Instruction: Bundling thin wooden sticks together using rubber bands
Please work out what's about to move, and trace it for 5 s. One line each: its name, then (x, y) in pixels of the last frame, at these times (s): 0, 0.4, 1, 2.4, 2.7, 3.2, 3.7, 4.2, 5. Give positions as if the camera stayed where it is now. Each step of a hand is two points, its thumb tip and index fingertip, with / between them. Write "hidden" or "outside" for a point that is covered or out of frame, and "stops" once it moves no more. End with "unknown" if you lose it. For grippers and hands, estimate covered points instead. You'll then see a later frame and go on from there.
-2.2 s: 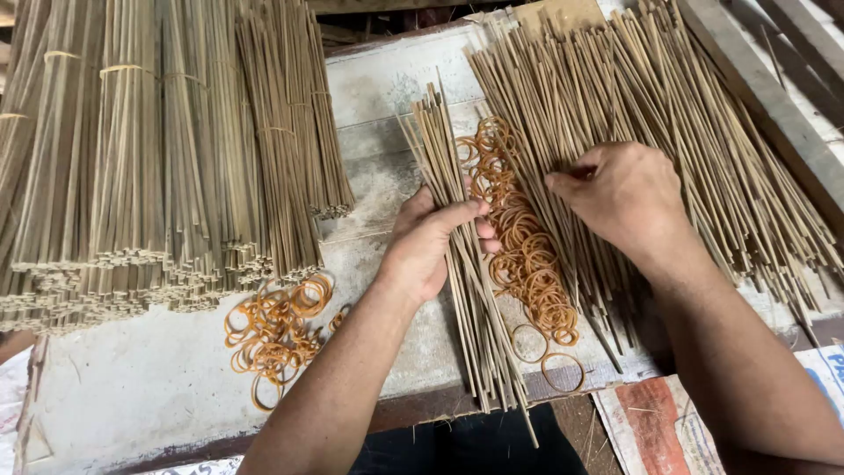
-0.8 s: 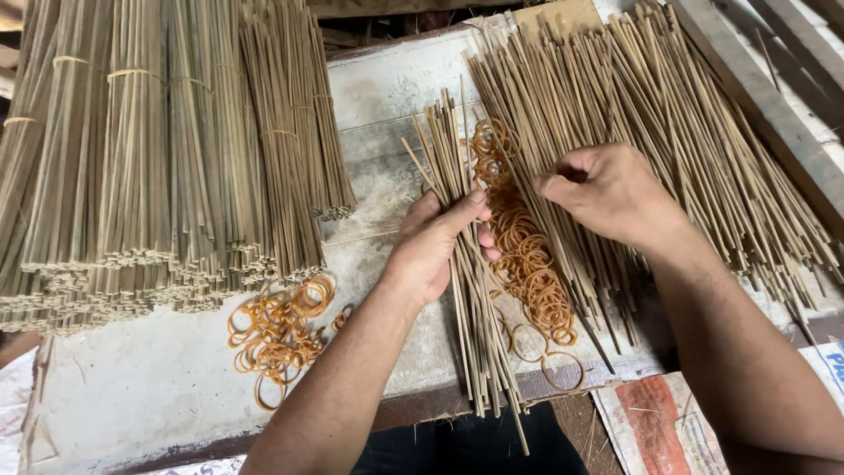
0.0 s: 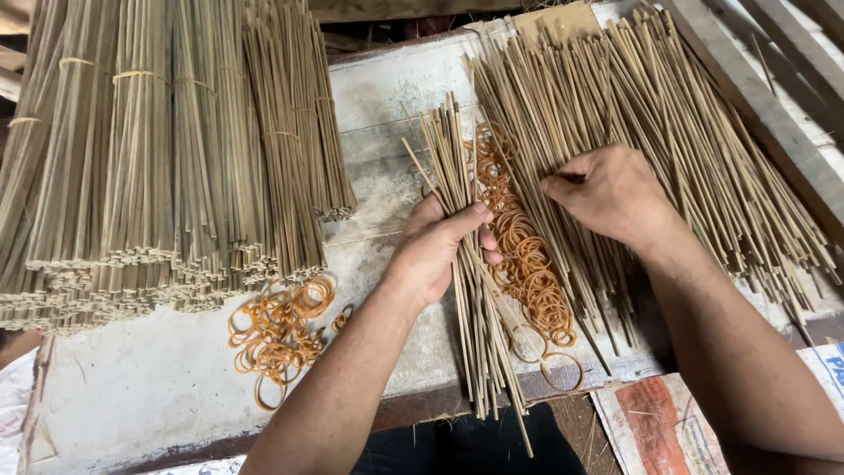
bunch of thin wooden sticks: (471, 257) (470, 256) (469, 251) (452, 249) (453, 251) (455, 251) (463, 252) (463, 253) (459, 259)
left hand: (490, 202)/(483, 209) (485, 202)/(480, 207) (478, 196)/(468, 208) (477, 189)/(468, 194) (470, 193)/(468, 194) (470, 195)/(470, 195) (481, 196)/(476, 197) (486, 200)/(478, 196) (483, 197)/(473, 201)
right hand: (549, 194)/(549, 201) (550, 200)/(553, 210) (521, 205)/(531, 234) (533, 194)/(568, 188) (537, 192)/(546, 197) (552, 191)/(549, 200) (520, 195)/(537, 219) (534, 178)/(547, 197) (531, 202)/(551, 202)

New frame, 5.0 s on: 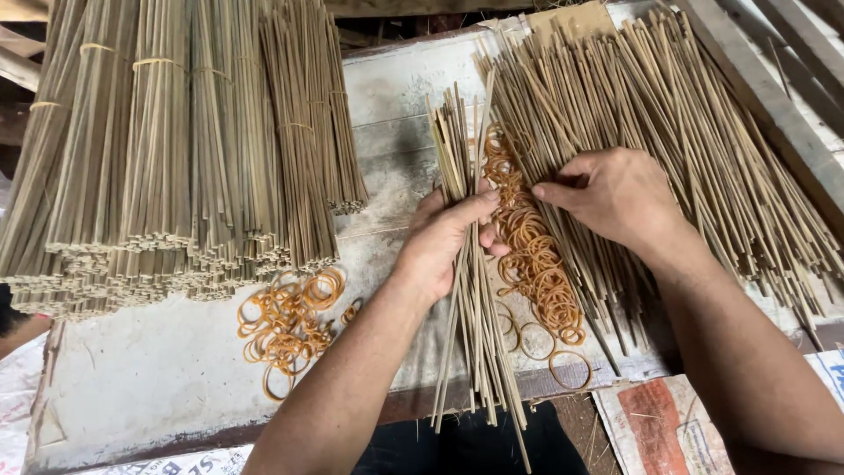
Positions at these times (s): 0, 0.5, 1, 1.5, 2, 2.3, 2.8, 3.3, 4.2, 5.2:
bunch of thin wooden sticks: (471, 256) (476, 256) (481, 257) (463, 259) (468, 259) (472, 259) (473, 259) (471, 258) (415, 192) (448, 211)
left hand: (497, 195)/(486, 199) (495, 190)/(495, 195) (510, 188)/(519, 199) (503, 187)/(491, 198) (487, 187)/(491, 192) (489, 191)/(491, 196) (492, 193)/(498, 187) (483, 176)/(487, 187) (461, 138)/(490, 178) (522, 310)/(502, 305)
right hand: (544, 201)/(563, 202) (564, 178)/(565, 203) (503, 214)/(507, 227) (536, 185)/(539, 192) (559, 188)/(565, 183) (565, 189)/(567, 194) (565, 164)/(565, 177) (531, 202)/(540, 220) (391, 324)/(406, 315) (403, 344)/(397, 298)

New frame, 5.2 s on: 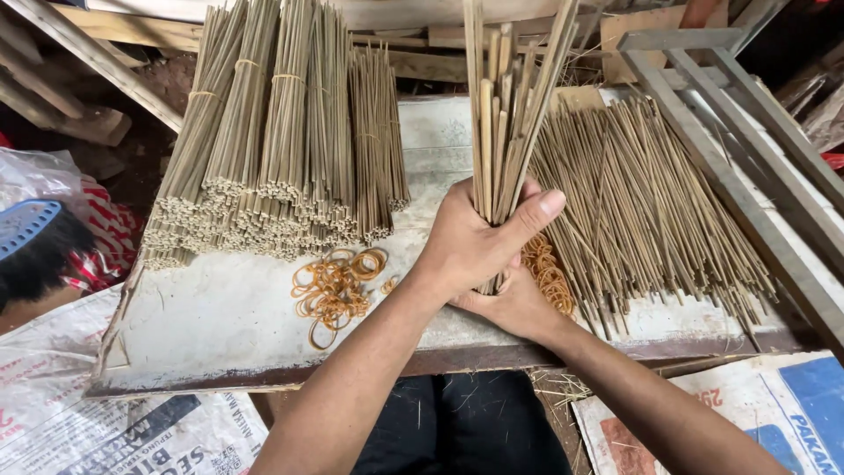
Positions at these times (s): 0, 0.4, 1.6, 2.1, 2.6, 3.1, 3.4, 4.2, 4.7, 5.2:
bunch of thin wooden sticks: (498, 178) (451, 156) (472, 203) (477, 199) (481, 211) (479, 213) (483, 210) stops
left hand: (554, 203)/(538, 215) (506, 167)/(500, 185) (504, 179)/(494, 196) (503, 174)/(496, 190) (501, 189)/(510, 190) (500, 189)/(499, 192) (505, 191)/(504, 188) (512, 197)/(509, 200) stops
right hand: (440, 295)/(439, 260) (478, 308)/(483, 249) (468, 271)/(483, 288) (544, 203)/(559, 201) (553, 185)/(545, 193) (539, 198)/(561, 219) (555, 211)/(561, 223) (546, 189)/(551, 196) (559, 204)/(561, 213) (543, 183)/(557, 210)

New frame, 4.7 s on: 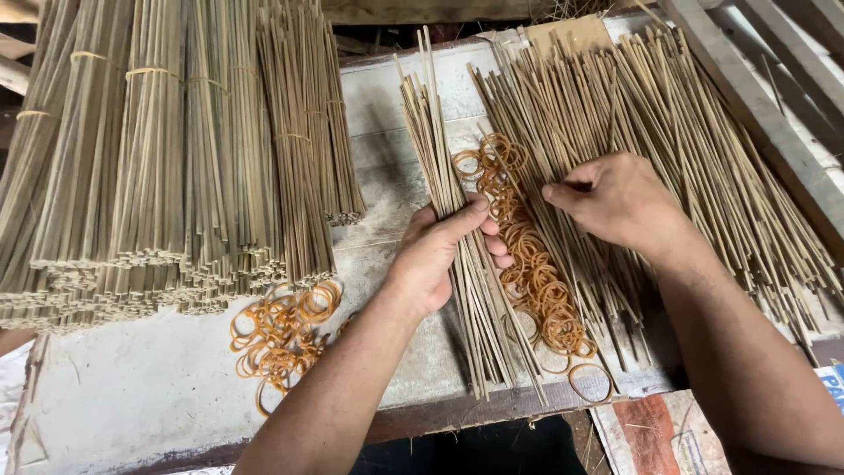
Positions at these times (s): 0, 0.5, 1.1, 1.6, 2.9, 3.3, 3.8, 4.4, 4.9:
bunch of thin wooden sticks: (459, 234) (458, 233) (461, 238) (461, 237) (463, 242) (463, 239) (461, 238) (461, 241) (474, 247)
left hand: (489, 205)/(487, 207) (493, 203)/(490, 207) (489, 202)/(486, 208) (491, 207)/(493, 211) (489, 204)/(494, 211) (491, 182)/(490, 206) (492, 205)/(490, 207) (487, 195)/(496, 197) (508, 238)/(491, 224)
right hand: (555, 207)/(559, 217) (531, 188)/(552, 224) (562, 192)/(564, 203) (564, 157)/(605, 198) (568, 185)/(568, 186) (521, 216)/(525, 231) (558, 199)/(577, 195) (555, 186)/(575, 217) (522, 226)/(536, 244)

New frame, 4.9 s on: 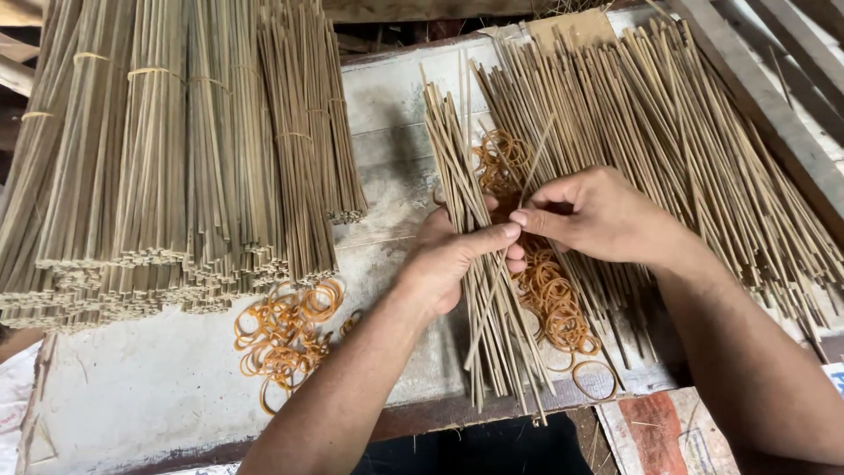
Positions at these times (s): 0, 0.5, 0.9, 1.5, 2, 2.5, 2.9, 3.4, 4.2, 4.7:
bunch of thin wooden sticks: (476, 245) (470, 243) (464, 242) (468, 239) (468, 238) (466, 241) (475, 242) (480, 245) (467, 244) (446, 217)
single thin wooden stick: hidden hidden hidden hidden hidden (562, 162) (495, 250) (516, 229) hidden hidden
left hand: (511, 236)/(493, 222) (492, 210)/(505, 203) (485, 204)/(493, 203) (497, 193)/(509, 215) (492, 207)/(491, 215) (488, 200)/(493, 202) (504, 215)/(501, 204) (517, 240)/(522, 204) (488, 200)/(496, 209) (476, 173)/(467, 207)
right hand: (524, 225)/(538, 243) (564, 205)/(586, 189) (569, 203)/(576, 200) (544, 219)/(552, 239) (575, 193)/(583, 190) (576, 181)/(568, 193) (550, 187)/(575, 219) (572, 174)/(596, 160) (559, 175)/(577, 210) (486, 289)/(499, 225)

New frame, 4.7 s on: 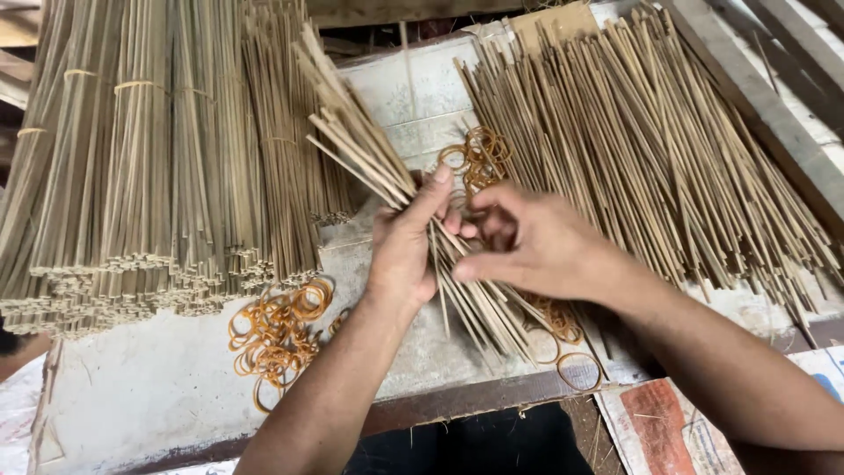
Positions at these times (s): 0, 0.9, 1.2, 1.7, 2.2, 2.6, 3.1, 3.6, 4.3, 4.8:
bunch of thin wooden sticks: (419, 214) (435, 227) (430, 227) (418, 233) (408, 227) (421, 230) (425, 231) (427, 231) (423, 234) (422, 238)
pile of loose wooden sticks: (547, 182) (549, 185) (505, 198) stops
left hand: (446, 168)/(440, 203) (448, 177)/(442, 200) (446, 179)/(440, 201) (460, 192)/(452, 209) (436, 187)/(440, 190) (452, 191)/(453, 199) (459, 196)/(462, 204) (460, 193)/(462, 200) (456, 193)/(452, 201) (450, 192)/(447, 200)
right hand: (461, 283)/(475, 219) (549, 190)/(622, 193) (489, 210)/(547, 219) (562, 209)/(549, 199) (500, 199)/(508, 214) (503, 204)/(525, 223) (506, 202)/(501, 209) (509, 176)/(500, 179) (505, 188)/(518, 214) (479, 173)/(515, 213)

